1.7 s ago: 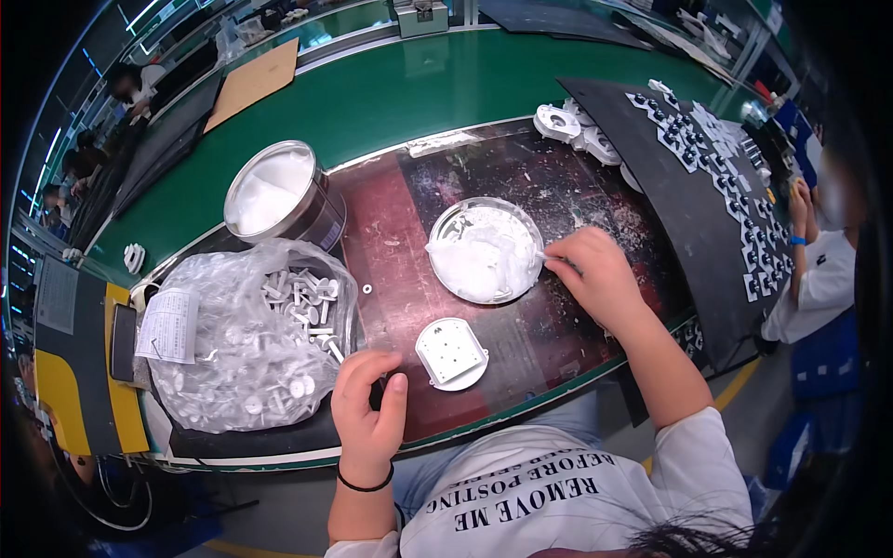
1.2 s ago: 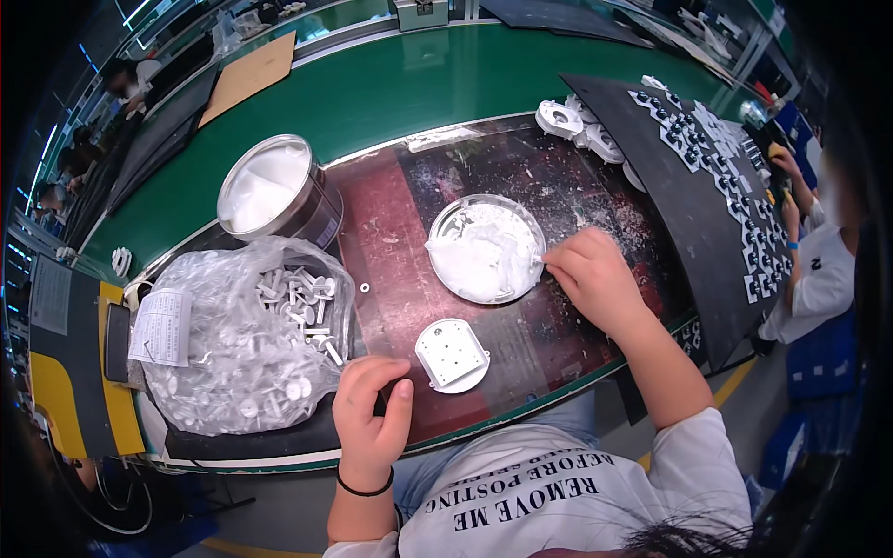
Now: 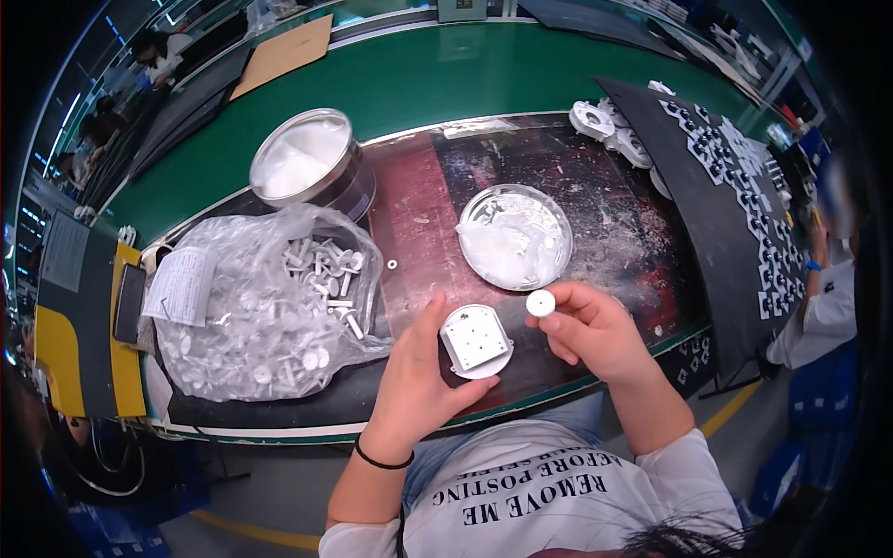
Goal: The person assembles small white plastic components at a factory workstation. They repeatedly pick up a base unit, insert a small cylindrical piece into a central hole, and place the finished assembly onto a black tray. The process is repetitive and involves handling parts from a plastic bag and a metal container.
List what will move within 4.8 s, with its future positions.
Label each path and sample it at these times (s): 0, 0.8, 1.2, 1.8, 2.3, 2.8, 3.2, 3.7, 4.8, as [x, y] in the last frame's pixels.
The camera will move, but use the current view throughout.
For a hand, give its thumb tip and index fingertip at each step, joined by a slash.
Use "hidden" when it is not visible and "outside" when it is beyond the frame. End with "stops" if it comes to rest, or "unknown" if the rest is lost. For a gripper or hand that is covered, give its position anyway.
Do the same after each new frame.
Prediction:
white plastic base with square plate: [476, 342] [484, 368] [485, 369] [485, 364] [507, 169] [431, 91] [189, 196] stops
white plastic pin with disc head: [540, 303] [495, 337] [499, 334] [484, 338] [511, 124] [409, 83] [426, 60] [426, 60] hidden
white plastic base with central hole: hidden hidden hidden [608, 74] [608, 74] [608, 74] [608, 74] [561, 74] [496, 352]
left hand: [489, 381]/[438, 292] [493, 405]/[463, 318] [495, 403]/[467, 322] [494, 403]/[461, 318] [494, 225]/[448, 113] [421, 116]/[364, 90] [502, 104]/[513, 76] [529, 104]/[541, 96] [455, 363]/[424, 305]
right hand: [542, 318]/[525, 303] [497, 342]/[488, 328] [499, 340]/[486, 325] [513, 346]/[495, 321] [607, 339]/[601, 329] [594, 355]/[590, 345] [591, 361]/[589, 351] [594, 355]/[592, 343] [603, 347]/[599, 343]

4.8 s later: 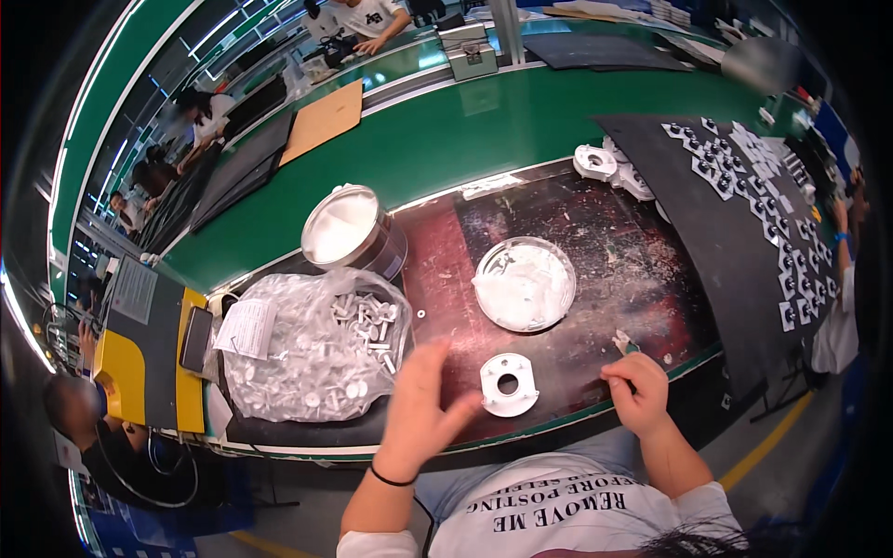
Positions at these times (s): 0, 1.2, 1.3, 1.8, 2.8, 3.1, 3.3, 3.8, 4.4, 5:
square plate with black cylinder: hidden [786, 312] [787, 308] [545, 431] [502, 379] stops
left hand: [474, 392]/[447, 343] [367, 354]/[359, 327] [372, 363]/[362, 338] [527, 450]/[528, 458] [530, 428]/[479, 354] [531, 415]/[483, 348] [533, 416]/[486, 350] [532, 416]/[480, 351] stops
right hand: [613, 376]/[607, 372] [781, 327]/[804, 314] [778, 327]/[802, 310] [564, 456]/[561, 383] [518, 403]/[503, 377] [525, 407]/[513, 382] [528, 404]/[522, 378] [525, 408]/[520, 384] [530, 403]/[520, 384] [533, 405]/[524, 379]

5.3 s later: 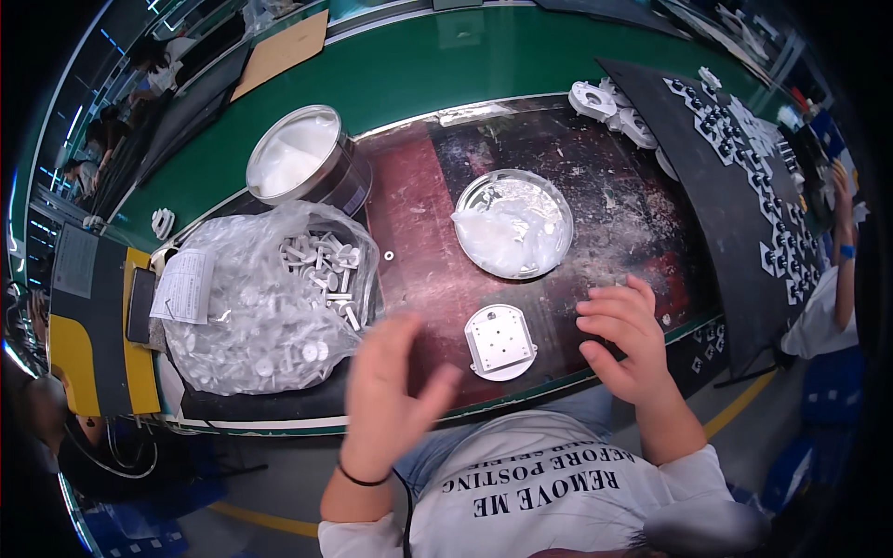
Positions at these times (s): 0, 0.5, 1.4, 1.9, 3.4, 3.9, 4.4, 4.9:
white plastic pin with disc head: hidden hidden [506, 308] [569, 231] [574, 243] [575, 238] [585, 238] [580, 233]
left hand: [443, 368]/[410, 311] [349, 283]/[338, 273] [504, 330]/[489, 315] [475, 311]/[472, 297] [457, 302]/[457, 290] unknown
right hand: [582, 347]/[578, 326] [592, 338]/[586, 329] [527, 315]/[526, 296] [584, 240]/[581, 229] [584, 258]/[580, 243] [591, 250]/[589, 238] [585, 262]/[581, 252] [590, 251]/[590, 238]

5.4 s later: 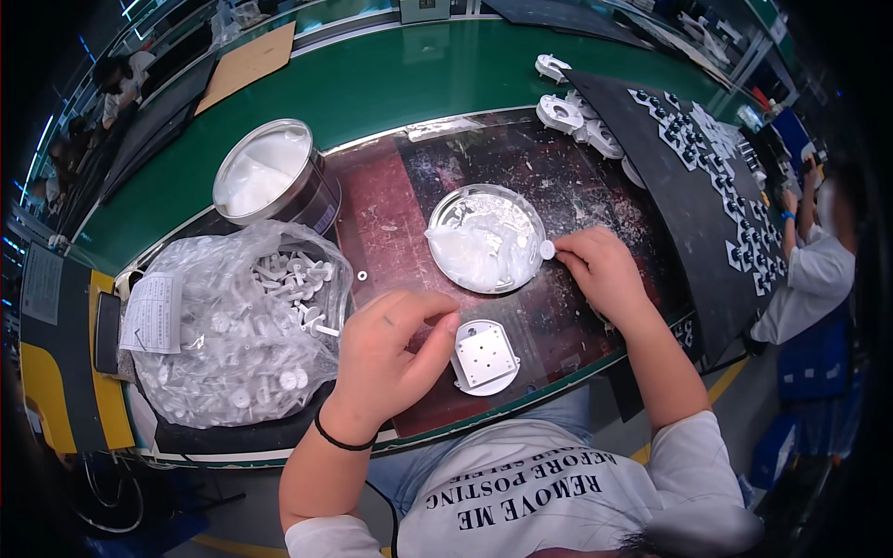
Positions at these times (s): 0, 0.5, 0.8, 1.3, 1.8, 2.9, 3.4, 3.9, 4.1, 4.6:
white plastic base with central hole: [484, 357] [484, 357] [484, 357] [484, 357] [484, 357] [439, 172] [352, 110] [310, 129] stops
square plate with black cylinder: [484, 354] [484, 354] [484, 354] [484, 354] [484, 354] [435, 167] [348, 107] [306, 123] stops
white plastic pin with disc head: [547, 250] [548, 252] [549, 255] [552, 286] [490, 317] [405, 146] [332, 130] [289, 125] stops
white plastic base with central hole: [553, 67] [553, 67] [553, 67] [553, 67] [553, 67] [553, 67] [553, 67] [496, 31] [598, 39] [409, 340]
left hand: [453, 321]/[450, 309] [453, 321]/[450, 309] [453, 322]/[454, 309] [451, 323]/[451, 311] [452, 327]/[450, 300] [448, 209]/[395, 92] [377, 111]/[322, 78] [424, 78]/[417, 64] [456, 72]/[467, 63] [380, 350]/[354, 303]
right hand: [563, 256]/[560, 247] [566, 255]/[561, 247] [571, 253]/[562, 245] [542, 305]/[539, 289] [486, 338]/[477, 322] [601, 330]/[597, 312] [606, 345]/[602, 337] [607, 345]/[603, 337] [608, 340]/[605, 334] [596, 337]/[592, 330]

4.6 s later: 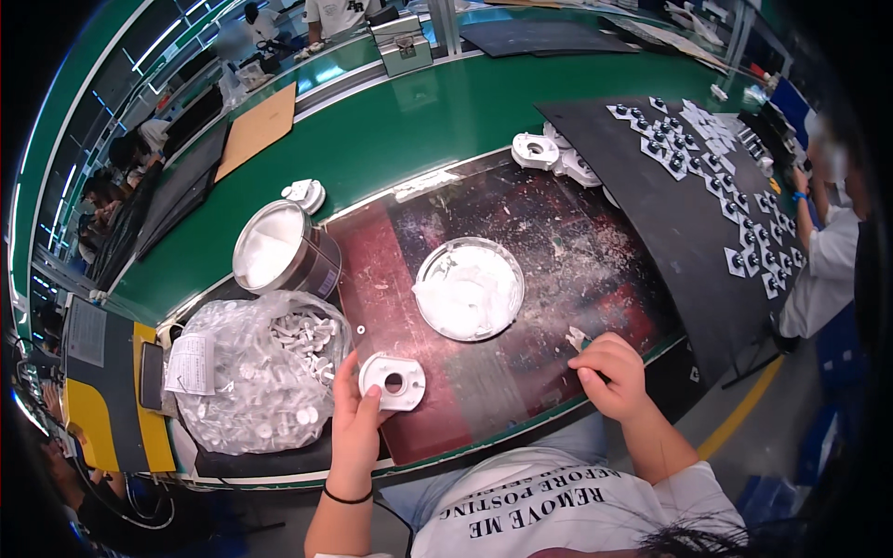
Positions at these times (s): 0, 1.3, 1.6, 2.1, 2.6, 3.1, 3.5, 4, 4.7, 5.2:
white plastic base with central hole: [392, 382] [438, 394] [435, 392] [443, 392] stops
square plate with black cylinder: [735, 261] [732, 257] [730, 255] [609, 363] [480, 451] [445, 395] stops
left hand: [381, 390]/[359, 351] [431, 411]/[386, 373] [429, 411]/[382, 373] [464, 434]/[457, 399] [462, 451]/[490, 444] [449, 436]/[377, 375] [476, 429]/[407, 360] [477, 427]/[408, 362] [423, 418]/[382, 369] [325, 359]/[328, 353]
right hand: [581, 370]/[575, 363] [723, 267]/[743, 271] [719, 258]/[745, 262] [611, 389]/[642, 354] [512, 486]/[473, 430] [474, 417]/[446, 391] [472, 415]/[448, 400] [474, 416]/[449, 402] [514, 414]/[499, 389] [574, 402]/[571, 383]

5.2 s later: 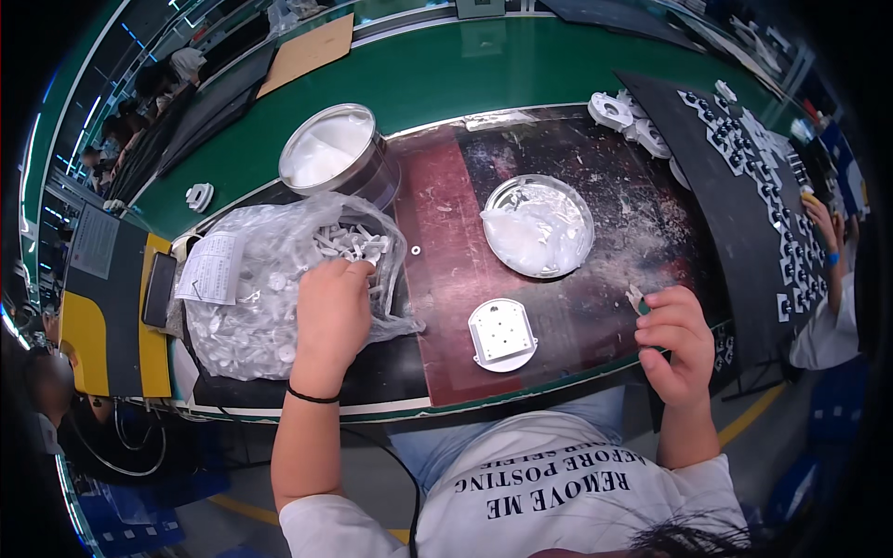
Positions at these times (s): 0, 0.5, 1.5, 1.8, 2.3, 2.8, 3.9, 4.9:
white plastic pin with disc head: hidden [376, 257] [590, 231] [585, 236] [583, 242] [594, 243] [513, 297] [503, 308]
left hand: [364, 282]/[368, 276] [363, 267]/[370, 260] [453, 289]/[448, 259] [452, 293]/[451, 271] [454, 293]/[455, 275] [453, 293]/[458, 276] [498, 375]/[483, 252] [498, 375]/[482, 254]
right hand: [636, 358]/[638, 336] [646, 350]/[647, 336] [604, 244]/[601, 233] [602, 251]/[595, 239] [607, 257]/[593, 242] [610, 254]/[603, 241] [511, 311]/[504, 296] [574, 338]/[578, 287]

